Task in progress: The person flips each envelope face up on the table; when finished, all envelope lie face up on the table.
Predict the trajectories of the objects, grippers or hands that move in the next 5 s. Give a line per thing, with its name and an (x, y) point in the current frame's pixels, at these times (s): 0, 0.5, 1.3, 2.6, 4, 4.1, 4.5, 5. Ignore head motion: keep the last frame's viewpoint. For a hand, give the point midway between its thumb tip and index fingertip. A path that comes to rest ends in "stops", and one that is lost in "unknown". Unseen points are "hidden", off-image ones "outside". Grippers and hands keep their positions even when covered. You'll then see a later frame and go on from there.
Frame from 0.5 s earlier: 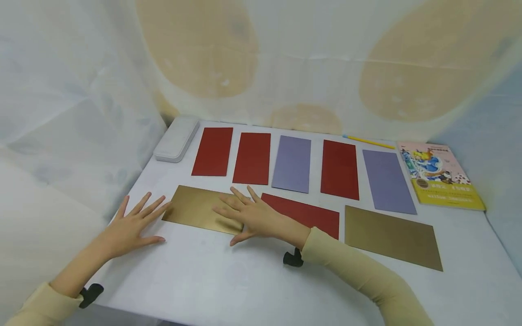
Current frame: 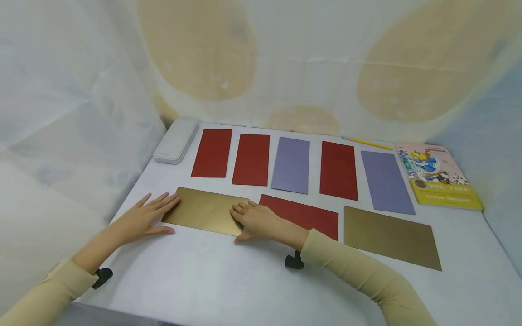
gold envelope: (206, 212) (205, 212) (205, 213) (193, 215) (203, 202) stops
left hand: (177, 215) (178, 214) (177, 215) (164, 214) (174, 190) (175, 188) (180, 185) (185, 183)
right hand: (234, 226) (236, 225) (236, 227) (228, 224) (232, 197) (232, 196) (235, 192) (237, 190)

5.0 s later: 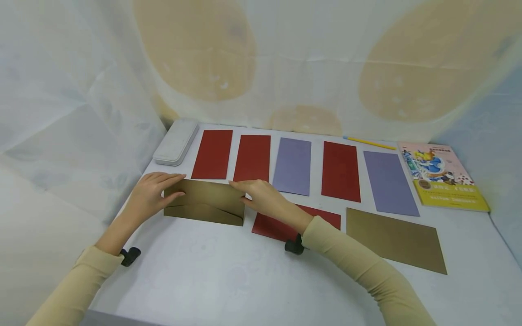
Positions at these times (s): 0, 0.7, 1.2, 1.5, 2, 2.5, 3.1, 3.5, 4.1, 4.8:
gold envelope: (205, 201) (204, 212) stops
left hand: (184, 185) (190, 193) (191, 196) (190, 200) (185, 219) (182, 215) (200, 213) (216, 217) (246, 225) (268, 240)
right hand: (237, 192) (238, 203) (239, 206) (242, 207) (245, 222) (242, 223) (254, 219) (267, 222) (294, 227) (323, 236)

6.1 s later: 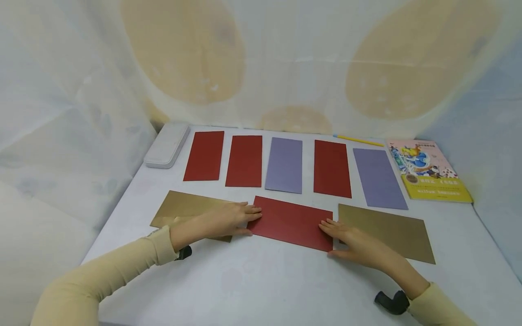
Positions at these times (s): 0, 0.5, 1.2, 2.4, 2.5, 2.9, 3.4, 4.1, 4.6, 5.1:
left hand: (257, 225) (257, 225) (254, 219) (254, 210) (255, 209) (258, 208) (260, 200) (260, 201) (258, 203) (255, 230)
right hand: (325, 241) (325, 242) (329, 240) (341, 225) (341, 223) (337, 216) (333, 211) (327, 218) (327, 224) (323, 235)

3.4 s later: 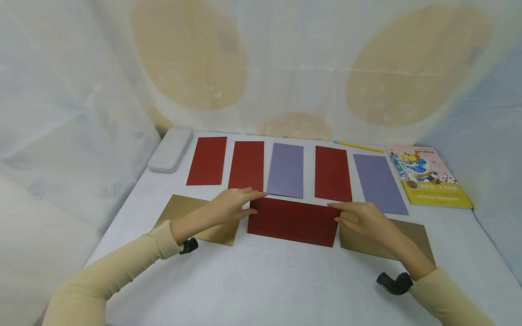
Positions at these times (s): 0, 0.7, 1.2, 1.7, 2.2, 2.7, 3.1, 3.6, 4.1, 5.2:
red envelope: (293, 221) (289, 227) (286, 235) (286, 234) stops
left hand: (262, 204) (262, 205) (260, 207) (257, 233) (260, 225) (272, 228) (295, 230) (318, 239) (346, 242) (351, 236)
right hand: (334, 215) (328, 222) (328, 228) (324, 239) (326, 240) (331, 234) (343, 238) (367, 242) (405, 248) (422, 256)

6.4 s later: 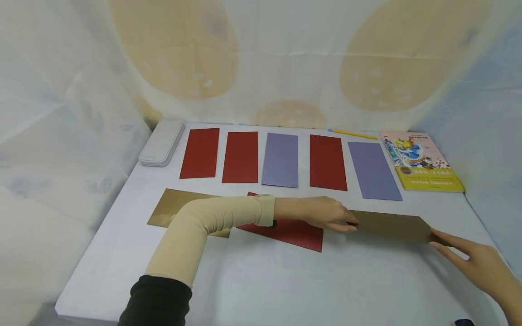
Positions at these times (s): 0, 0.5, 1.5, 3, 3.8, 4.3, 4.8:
gold envelope: (391, 226) (400, 230) (396, 228) (383, 224) (377, 239) stops
left hand: (356, 228) (362, 227) (364, 222) (347, 205) (340, 214) (339, 223) (342, 224)
right hand: (433, 240) (444, 236) (445, 229) (421, 215) (414, 226) (407, 233) (408, 229)

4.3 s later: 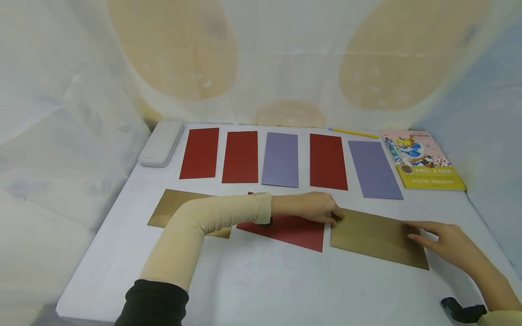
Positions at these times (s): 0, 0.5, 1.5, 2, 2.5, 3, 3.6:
left hand: (340, 222) (343, 223) (358, 207) (368, 196) (368, 196) (369, 196) (383, 184)
right hand: (408, 232) (409, 228) (408, 203) (397, 192) (393, 193) (401, 187) (402, 172)

